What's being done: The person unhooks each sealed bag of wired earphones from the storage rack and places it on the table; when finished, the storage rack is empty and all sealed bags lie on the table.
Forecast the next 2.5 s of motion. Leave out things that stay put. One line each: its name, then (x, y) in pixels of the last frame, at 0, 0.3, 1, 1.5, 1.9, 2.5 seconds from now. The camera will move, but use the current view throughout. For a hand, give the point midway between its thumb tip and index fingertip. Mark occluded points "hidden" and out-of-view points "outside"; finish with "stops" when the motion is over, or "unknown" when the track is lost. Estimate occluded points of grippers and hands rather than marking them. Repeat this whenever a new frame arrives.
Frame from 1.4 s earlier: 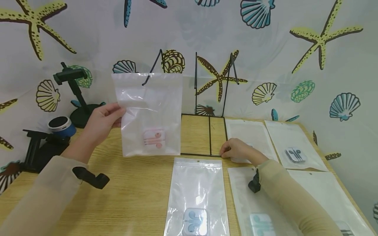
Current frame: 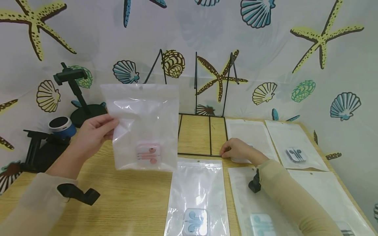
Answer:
clear bag with pink earphones: (144, 127) (136, 138) (116, 148) (118, 147) (122, 147) (126, 151)
left hand: (118, 118) (112, 125) (96, 135) (97, 133) (102, 133) (107, 137)

